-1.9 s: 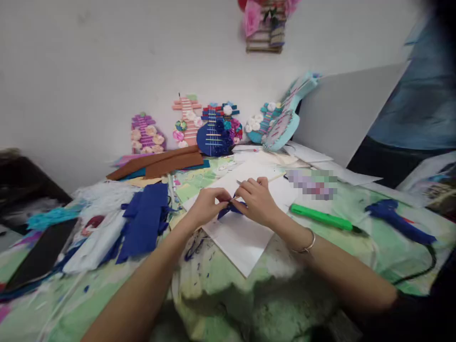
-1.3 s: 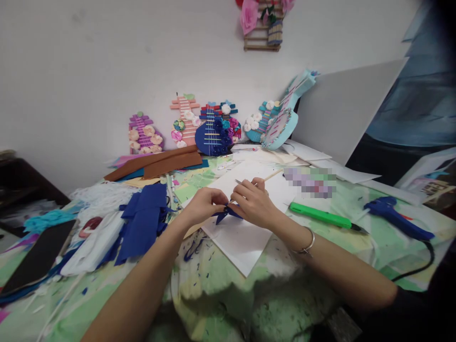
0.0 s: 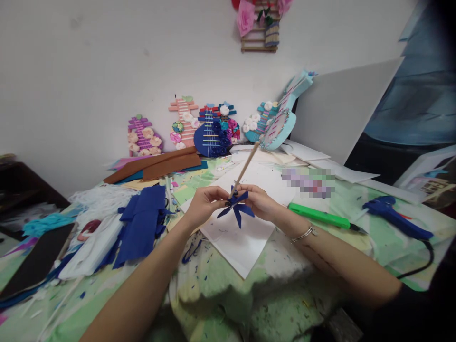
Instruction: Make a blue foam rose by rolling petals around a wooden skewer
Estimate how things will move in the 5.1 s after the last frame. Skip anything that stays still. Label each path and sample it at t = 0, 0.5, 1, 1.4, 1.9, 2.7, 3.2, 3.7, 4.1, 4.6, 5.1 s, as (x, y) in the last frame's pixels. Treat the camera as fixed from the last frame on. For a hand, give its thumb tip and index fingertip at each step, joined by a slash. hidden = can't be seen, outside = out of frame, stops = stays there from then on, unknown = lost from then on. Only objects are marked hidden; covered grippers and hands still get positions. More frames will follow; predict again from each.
blue foam petal cutout: (235, 204) (229, 194) (230, 194) (231, 194) (232, 194) (231, 196) (234, 209) (233, 212) stops
wooden skewer: (246, 167) (230, 158) (226, 156) (226, 157) (223, 158) (230, 160) (248, 173) (249, 175) (248, 176) (250, 178) (252, 179)
left hand: (233, 203)/(231, 200) (229, 194)/(225, 190) (229, 194)/(227, 190) (229, 196)/(228, 190) (230, 196)/(228, 191) (230, 200)/(226, 195) (234, 210)/(231, 205) (234, 210)/(229, 203) stops
right hand: (235, 196)/(236, 195) (241, 184)/(234, 183) (233, 200)/(235, 192) (235, 197)/(234, 192) (237, 197)/(237, 191) (235, 200)/(234, 193) (233, 198)/(231, 199) (232, 199)/(232, 199) (233, 198)/(232, 199) (234, 195)/(234, 197) (232, 200)/(236, 202)

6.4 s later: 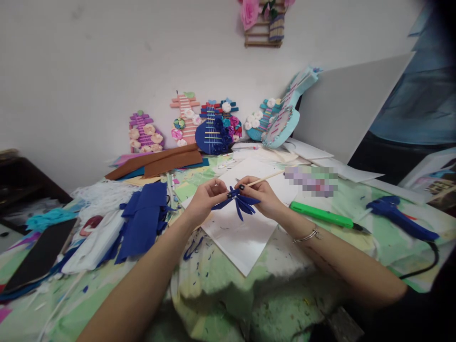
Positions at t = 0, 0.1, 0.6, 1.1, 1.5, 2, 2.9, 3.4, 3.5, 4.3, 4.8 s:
blue foam petal cutout: (237, 199) (237, 199) (238, 197) (240, 196) (243, 198) (242, 200) (244, 201) (243, 202) (242, 204) (236, 211) (234, 211)
wooden skewer: (259, 181) (260, 181) (260, 180) (262, 178) (260, 175) (261, 175) (259, 172) (259, 171) (258, 172) (253, 176) (253, 176)
left hand: (233, 194)/(226, 191) (233, 194)/(225, 191) (232, 197)/(226, 187) (226, 191)/(228, 185) (230, 195)/(229, 186) (231, 198)/(226, 195) (233, 203)/(227, 197) (233, 202)/(233, 196) (232, 197)/(233, 198) (237, 206)/(233, 203) (233, 207)/(230, 200)
right hand: (241, 187)/(238, 188) (241, 187)/(237, 188) (244, 185)/(240, 186) (244, 183)/(245, 184) (245, 183)/(247, 187) (246, 186)/(246, 187) (245, 185)/(244, 187) (243, 187)/(244, 189) (241, 190)/(242, 191) (234, 201)/(233, 200) (235, 193)/(234, 198)

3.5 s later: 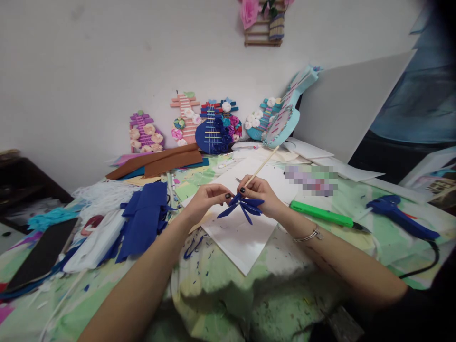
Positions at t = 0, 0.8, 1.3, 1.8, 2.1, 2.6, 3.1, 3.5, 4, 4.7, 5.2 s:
blue foam petal cutout: (242, 203) (236, 211) (234, 210) (232, 206) (229, 202) (217, 183) (221, 191) stops
wooden skewer: (258, 171) (253, 176) (253, 176) (252, 178) (250, 179) (241, 182) (239, 198) (241, 203) stops
left hand: (232, 197)/(233, 197) (237, 206)/(233, 202) (233, 206)/(230, 199) (232, 208)/(223, 199) (229, 204)/(220, 197) (211, 190)/(215, 197) (218, 199)/(220, 205) (220, 203)/(222, 210) stops
right hand: (241, 189)/(241, 191) (234, 200)/(233, 200) (235, 192)/(234, 198) (234, 194)/(233, 197) (238, 186)/(237, 191) (253, 173)/(254, 179) (252, 197)/(249, 198) (252, 205)/(248, 206) (251, 205)/(249, 206) (251, 206)/(251, 207) (250, 208)/(252, 208)

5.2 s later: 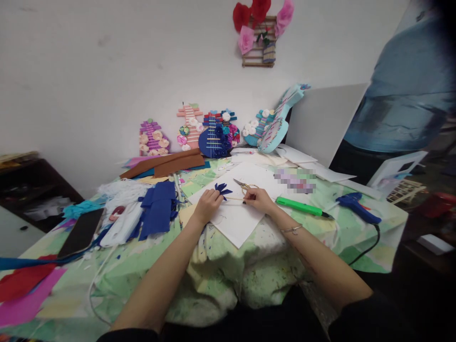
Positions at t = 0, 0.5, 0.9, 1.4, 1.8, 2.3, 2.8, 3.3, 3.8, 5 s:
blue foam petal cutout: (222, 190) (222, 190) (222, 190) (222, 190) (222, 191) (223, 190) (224, 191) (225, 193) (220, 191) (229, 198)
wooden skewer: (237, 199) (236, 199) (236, 199) (236, 200) (236, 199) (237, 194) (238, 192) (237, 194) (237, 188) (232, 170)
left hand: (222, 198)/(220, 202) (222, 198)/(221, 202) (222, 198)/(220, 202) (222, 198)/(220, 203) (221, 197)/(220, 203) (221, 197)/(223, 198) (221, 196)/(222, 196) (225, 195)/(221, 192) (221, 191)/(215, 188) (226, 194)/(222, 189)
right hand: (244, 202)/(246, 202) (244, 202)/(246, 202) (244, 202)/(247, 202) (244, 203)/(247, 203) (244, 203)/(246, 203) (245, 196)/(245, 195) (249, 190)/(245, 190) (241, 192)/(240, 194) (251, 187)/(247, 190) (228, 187)/(229, 187)

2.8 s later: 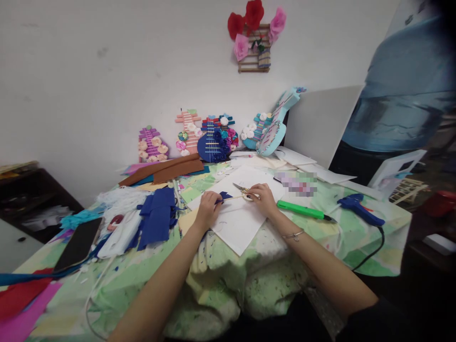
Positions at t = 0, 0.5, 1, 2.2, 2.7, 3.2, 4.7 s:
blue foam petal cutout: (224, 197) (224, 199) (219, 197) (229, 204) (228, 203) stops
wooden skewer: (237, 198) (237, 199) (237, 193) (231, 176) (229, 177) (232, 177) (227, 186)
left hand: (221, 202)/(222, 202) (225, 201)/(220, 198) (220, 197)/(214, 195) (225, 200)/(221, 195) stops
right hand: (248, 195)/(244, 195) (241, 197)/(240, 199) (250, 192)/(247, 195) (227, 193)/(229, 193) (227, 194)/(230, 197) (229, 193)/(234, 195) (225, 200)/(226, 192)

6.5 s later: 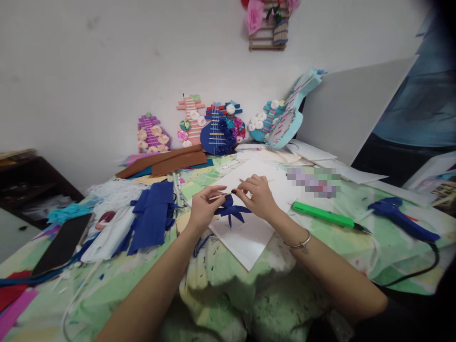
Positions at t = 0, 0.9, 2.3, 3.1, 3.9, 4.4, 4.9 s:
blue foam petal cutout: (229, 208) (231, 210) (232, 217) (231, 219) (231, 210) (232, 209) (235, 210)
wooden skewer: (234, 192) (241, 193) (247, 191) (245, 189) (242, 175) (244, 175) (247, 176)
left hand: (229, 196)/(226, 188) (229, 196)/(230, 194) (231, 204)/(229, 200) (232, 209)/(232, 202) (229, 198)/(225, 194) (229, 200)/(224, 195) (232, 203)/(225, 198)
right hand: (234, 190)/(238, 194) (232, 193)/(242, 195) (234, 200)/(237, 200) (235, 203)/(235, 202) (229, 200)/(231, 202) (233, 204)/(234, 200) (233, 200)/(232, 198)

